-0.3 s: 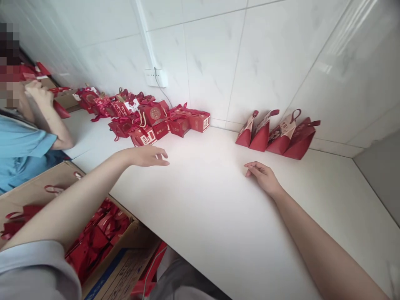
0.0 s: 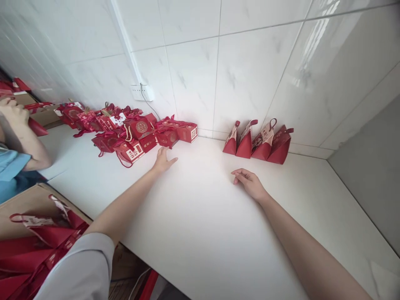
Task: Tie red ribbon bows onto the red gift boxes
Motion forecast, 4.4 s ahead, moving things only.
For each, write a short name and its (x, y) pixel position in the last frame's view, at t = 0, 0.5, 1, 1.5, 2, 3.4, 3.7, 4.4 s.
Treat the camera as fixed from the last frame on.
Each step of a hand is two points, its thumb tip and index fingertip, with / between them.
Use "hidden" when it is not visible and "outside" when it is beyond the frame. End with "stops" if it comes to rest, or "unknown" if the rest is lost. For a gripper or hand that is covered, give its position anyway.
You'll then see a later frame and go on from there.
red gift box with ribbon bow and cord handle: (129, 152) (132, 148) (164, 161) (208, 179) (231, 185) (229, 182) stops
left hand: (177, 157)/(171, 147) (124, 147)/(110, 154) unknown
right hand: (236, 171)/(233, 174) (235, 171)/(232, 173) (235, 172)/(232, 174) (236, 170)/(233, 172) (247, 163)/(242, 166) (245, 163)/(240, 165) (246, 162)/(241, 165) (245, 183)/(257, 191)

